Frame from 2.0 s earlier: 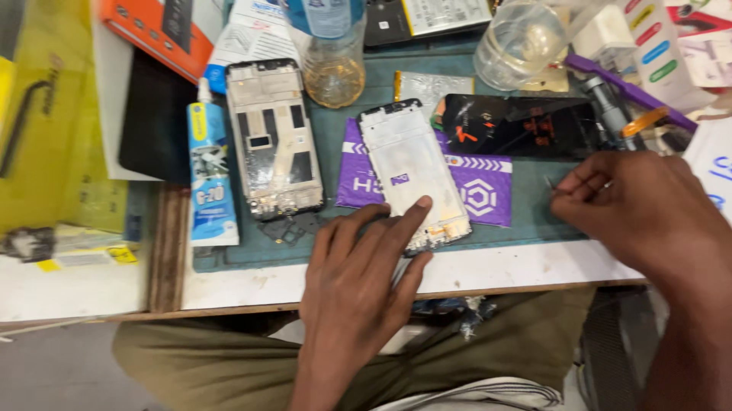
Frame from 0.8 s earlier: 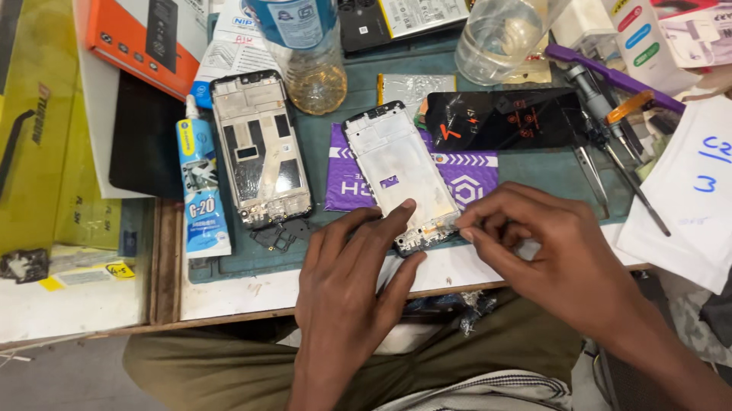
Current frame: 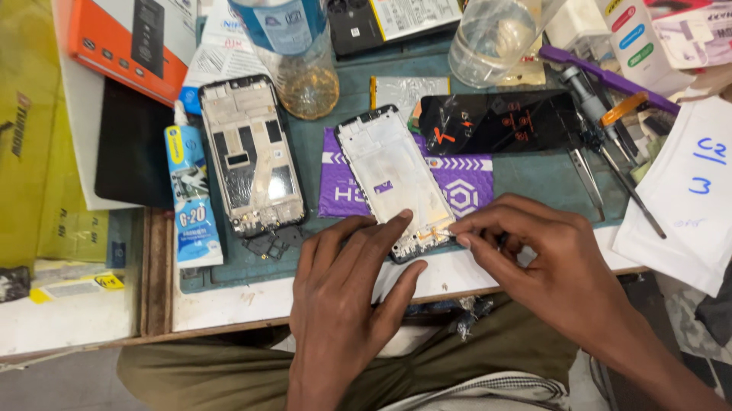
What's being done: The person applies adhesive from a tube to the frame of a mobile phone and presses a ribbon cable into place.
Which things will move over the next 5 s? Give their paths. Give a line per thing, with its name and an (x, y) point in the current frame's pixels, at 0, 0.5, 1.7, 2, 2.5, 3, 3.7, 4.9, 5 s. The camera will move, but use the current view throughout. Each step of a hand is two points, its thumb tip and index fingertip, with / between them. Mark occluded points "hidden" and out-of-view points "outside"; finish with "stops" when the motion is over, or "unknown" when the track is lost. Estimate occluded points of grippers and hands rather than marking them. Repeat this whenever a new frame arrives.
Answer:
small orange ribbon cable: (430, 234) (441, 231) (458, 268) (461, 277) (458, 266) hidden hidden (436, 273) (462, 252)
left hand: (419, 264)/(403, 209) (433, 250)/(435, 222) (473, 281)/(460, 228) (465, 286)/(450, 238) (453, 276)/(432, 232) (406, 257)/(386, 223) (433, 258)/(431, 246) (428, 280)/(393, 246) (413, 273)/(383, 243)
right hand: (468, 244)/(459, 226) (469, 238)/(464, 227) (473, 267)/(470, 261) (472, 271)/(481, 277) (491, 262)/(506, 279) (725, 173)/outside outside (469, 276)/(457, 263) (484, 258)/(470, 246)

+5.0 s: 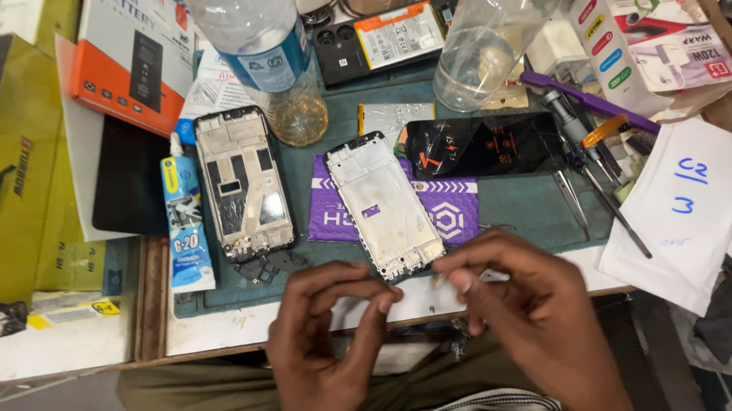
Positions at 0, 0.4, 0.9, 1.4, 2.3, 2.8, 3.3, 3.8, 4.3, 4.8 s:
blue and white adhesive tube: (185, 224) (185, 224) (185, 224) (185, 224) (185, 224) (184, 233) (354, 291) (605, 333) (456, 366) (438, 339)
small white tube cap: (175, 143) (175, 143) (175, 143) (175, 143) (175, 143) (187, 156) (395, 209) (715, 289) (422, 310) (361, 304)
small orange ribbon cable: (439, 277) (441, 256) (428, 307) (431, 319) (480, 235) (445, 227) stops
left hand: (387, 301)/(357, 271) (389, 306)/(382, 295) (407, 330)/(391, 291) (419, 338)/(415, 320) (271, 322)/(293, 306) (201, 279)/(157, 258) (312, 341)/(312, 315) (510, 373)/(502, 375) (428, 341)/(435, 286) (373, 319)/(395, 287)
right hand: (458, 284)/(445, 272) (453, 265)/(438, 244) (443, 312)/(434, 288) (440, 323)/(444, 321) (487, 240)/(493, 223) (457, 234)/(456, 214) (437, 315)/(430, 288) (539, 370)/(539, 360) (475, 392)/(472, 351) (472, 356)/(465, 320)

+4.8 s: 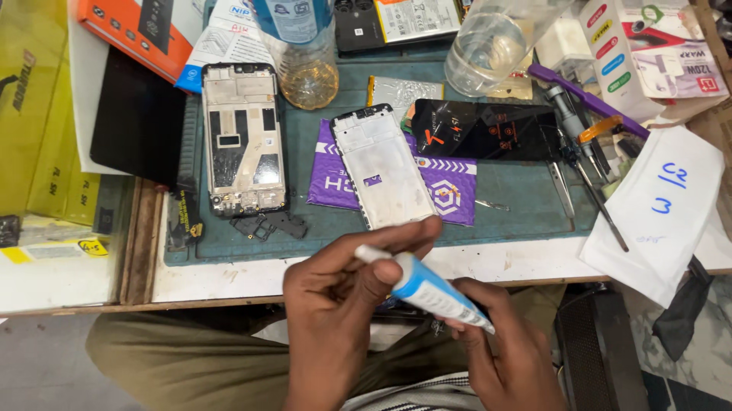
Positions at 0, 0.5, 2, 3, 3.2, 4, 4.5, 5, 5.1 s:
blue and white adhesive tube: (438, 295) (465, 292) (523, 295) (493, 281) (496, 314) (525, 317) (522, 316) (533, 327) (517, 311)
small white tube cap: (368, 253) (300, 235) (365, 260) stops
left hand: (392, 257)/(411, 234) (305, 243)/(336, 247) (405, 239)/(365, 242) (408, 234)/(372, 243) (406, 237)/(368, 246) stops
right hand: (464, 316)/(461, 282) (475, 313)/(473, 279) (517, 261)/(543, 265) (522, 268)/(473, 279) (517, 288)/(498, 291) (526, 281)/(501, 303) (533, 291)/(510, 306) (540, 293)/(521, 311) (539, 289)/(513, 291)

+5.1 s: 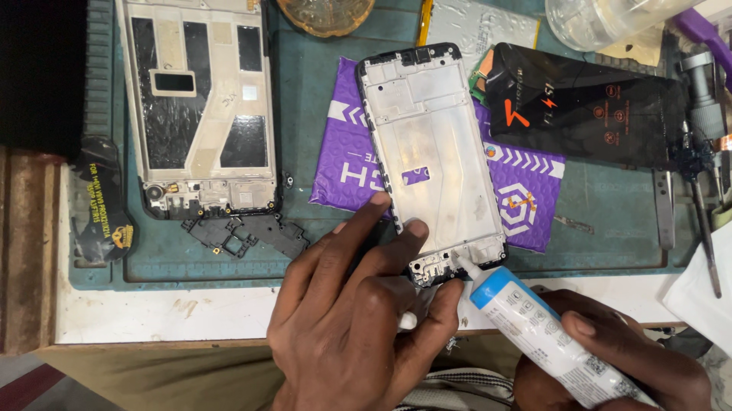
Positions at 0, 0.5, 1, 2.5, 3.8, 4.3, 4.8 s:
blue and white adhesive tube: (547, 342) (550, 347) (593, 351) (592, 335) (597, 347) (595, 344) (601, 334)
right hand: (587, 329)/(538, 307) (603, 338)/(564, 305) (601, 310)/(550, 312) (608, 322)/(653, 335) (606, 290)/(576, 299) (605, 313)/(545, 337) (559, 335)/(622, 313)

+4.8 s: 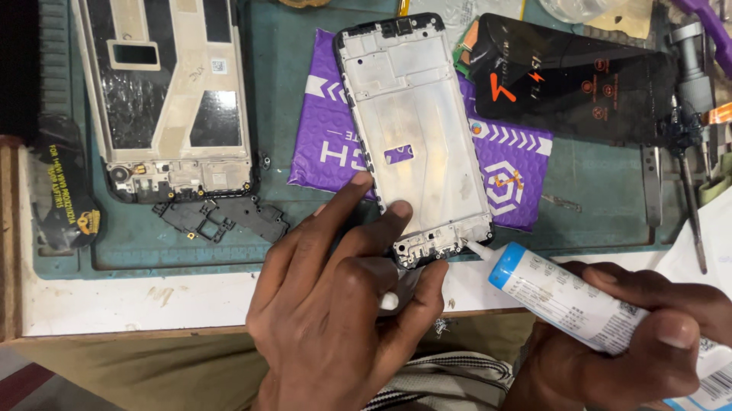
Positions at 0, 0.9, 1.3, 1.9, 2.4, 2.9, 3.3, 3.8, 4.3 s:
blue and white adhesive tube: (586, 308) (581, 310) (580, 313) (584, 305) (582, 306) (579, 308) (580, 313) (592, 306) (643, 326)
small white tube cap: (389, 301) (392, 303) (389, 309) (392, 310) (393, 310) (394, 312) (395, 314) (368, 307) (331, 257)
left hand: (440, 254)/(387, 276) (438, 256)/(385, 280) (438, 258)/(381, 279) (439, 259)/(384, 282) (444, 259)/(382, 286) (442, 257)/(383, 287) (441, 261)/(383, 286) (421, 310)/(368, 298) (356, 316)/(369, 245)
right hand: (545, 311)/(606, 286) (607, 291)/(676, 330) (608, 291)/(666, 326) (601, 293)/(623, 323) (588, 299)/(624, 313) (612, 295)/(625, 295) (618, 320)/(605, 294) (587, 303)/(612, 282) outside/(658, 315)

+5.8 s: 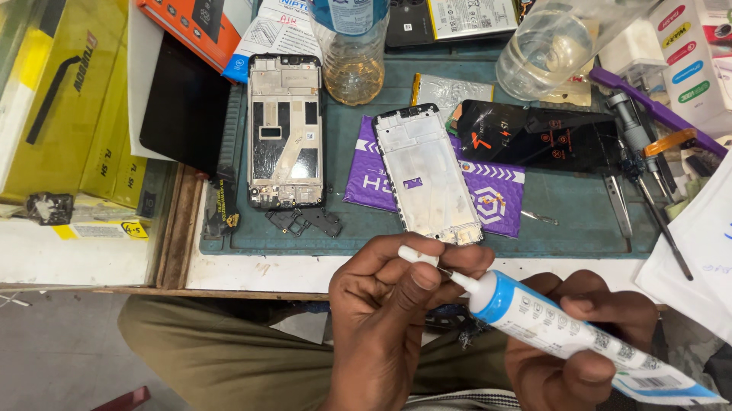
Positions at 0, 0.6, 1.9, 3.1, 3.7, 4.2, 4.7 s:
blue and white adhesive tube: (566, 333) (552, 339) (607, 158) stops
small white tube cap: (416, 256) (461, 323) (546, 109) stops
small orange ribbon cable: (493, 202) (493, 202) (488, 199) (469, 280) (460, 251) stops
left hand: (430, 264)/(443, 247) (512, 316)/(519, 273) (374, 238)/(358, 219) (450, 278)/(438, 262) (419, 248)/(401, 242) stops
right hand: (598, 358)/(575, 311) (629, 324)/(551, 296) (494, 209)/(498, 191) (477, 299)/(477, 272) (472, 262)/(470, 247) (470, 269)/(466, 254) (474, 272)/(470, 258)

